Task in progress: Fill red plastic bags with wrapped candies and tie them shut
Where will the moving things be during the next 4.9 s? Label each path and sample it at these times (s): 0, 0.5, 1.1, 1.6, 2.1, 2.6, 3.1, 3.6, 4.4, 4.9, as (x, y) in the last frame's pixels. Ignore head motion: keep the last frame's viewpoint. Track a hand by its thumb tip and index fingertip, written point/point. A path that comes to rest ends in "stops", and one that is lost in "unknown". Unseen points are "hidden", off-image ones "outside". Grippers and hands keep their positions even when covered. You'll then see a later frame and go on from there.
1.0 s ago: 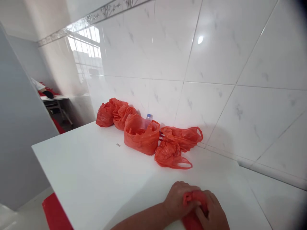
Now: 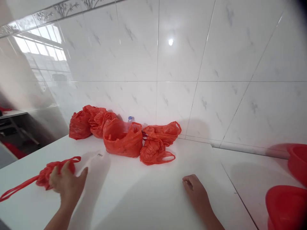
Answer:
red plastic bag: (53, 174) (56, 174) (56, 174) (70, 171) (85, 169) stops
red plastic bag: (153, 153) (153, 153) (153, 153) (153, 153) (153, 153) (164, 177) (161, 173) (171, 194) (177, 175) (180, 170)
red plastic bag: hidden hidden hidden hidden hidden (167, 162) (158, 157) (171, 169) (151, 161) (155, 149)
left hand: (86, 164)/(70, 160) (138, 164)/(142, 159) (98, 160)/(86, 155) (67, 176)/(68, 168) (84, 165)/(83, 156) (163, 169)/(160, 152) (154, 158)/(153, 155) (170, 174)/(170, 163) (146, 153)/(145, 152) (159, 163)/(158, 152)

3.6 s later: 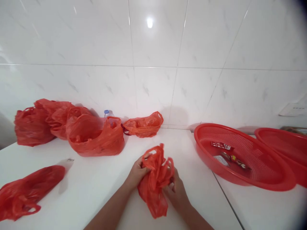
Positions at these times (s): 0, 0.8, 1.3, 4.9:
red plastic bag: (155, 187) (161, 166) (164, 161) (180, 195)
red plastic bag: (153, 163) (132, 158) (135, 145) (137, 146)
left hand: (153, 167)/(153, 156) (127, 150)/(126, 149) (143, 157)/(141, 147) (160, 187)/(166, 172)
right hand: (162, 181)/(164, 166) (187, 161)/(187, 161) (186, 165)/(187, 164) (190, 203)/(186, 182)

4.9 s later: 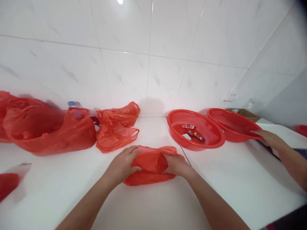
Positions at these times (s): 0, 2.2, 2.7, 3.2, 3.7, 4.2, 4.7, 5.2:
handful of wrapped candies: (193, 135) (203, 163) (202, 159) (201, 155) (160, 162) (153, 167) stops
red candy packets with white dots: (188, 127) (188, 127) (188, 127) (188, 127) (188, 127) (188, 127) (191, 131) (196, 138)
right hand: (161, 171)/(159, 157) (201, 175)/(202, 154) unknown

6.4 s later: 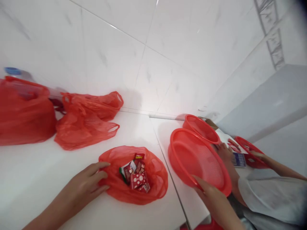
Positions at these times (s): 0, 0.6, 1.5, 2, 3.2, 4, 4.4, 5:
red plastic bag: (131, 177) (130, 177) (126, 175) (124, 172) (121, 153) (120, 159) (119, 163) (118, 164)
red plastic colander basket: (200, 163) (187, 146) stops
right hand: (197, 187)/(192, 176) (159, 182)/(154, 174) (171, 173)/(169, 153) (131, 167)/(133, 149) unknown

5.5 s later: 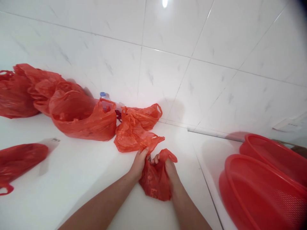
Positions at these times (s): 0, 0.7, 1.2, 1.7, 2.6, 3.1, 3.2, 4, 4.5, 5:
red plastic bag: (156, 178) (156, 179) (158, 180) (157, 179) (156, 180) (157, 181) (157, 181) (159, 180) (165, 174) (169, 177)
left hand: (149, 148)/(147, 159) (155, 152)/(155, 153) (162, 166)/(158, 147) (152, 150)/(154, 156) (154, 154)/(152, 157) (155, 161)/(152, 161) (154, 160)/(151, 161) (158, 162)/(155, 164) (178, 211)/(176, 216) (183, 223)/(181, 191)
right hand: (161, 154)/(159, 162) (153, 158)/(153, 151) (156, 155)/(157, 155) unknown

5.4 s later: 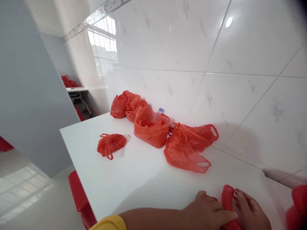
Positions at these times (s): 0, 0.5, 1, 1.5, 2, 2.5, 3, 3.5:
red plastic bag: (229, 211) (169, 197) (116, 156) (119, 154) stops
red plastic bag: (184, 154) (184, 154) (184, 154) (187, 153) (198, 170) (197, 179) (198, 176) (200, 176)
left hand: outside/(235, 219) (163, 193)/(165, 189) (141, 158)/(138, 150) (184, 167)/(179, 150) (180, 171)/(183, 173) (188, 174)/(184, 155) (183, 166)/(182, 163) (178, 158)/(174, 155)
right hand: (239, 194)/(236, 193) (233, 193)/(230, 190) (230, 192)/(226, 189) (225, 191)/(222, 186) (204, 189)/(200, 178) (199, 195)/(198, 183) (221, 197)/(214, 179) (237, 200)/(240, 185)

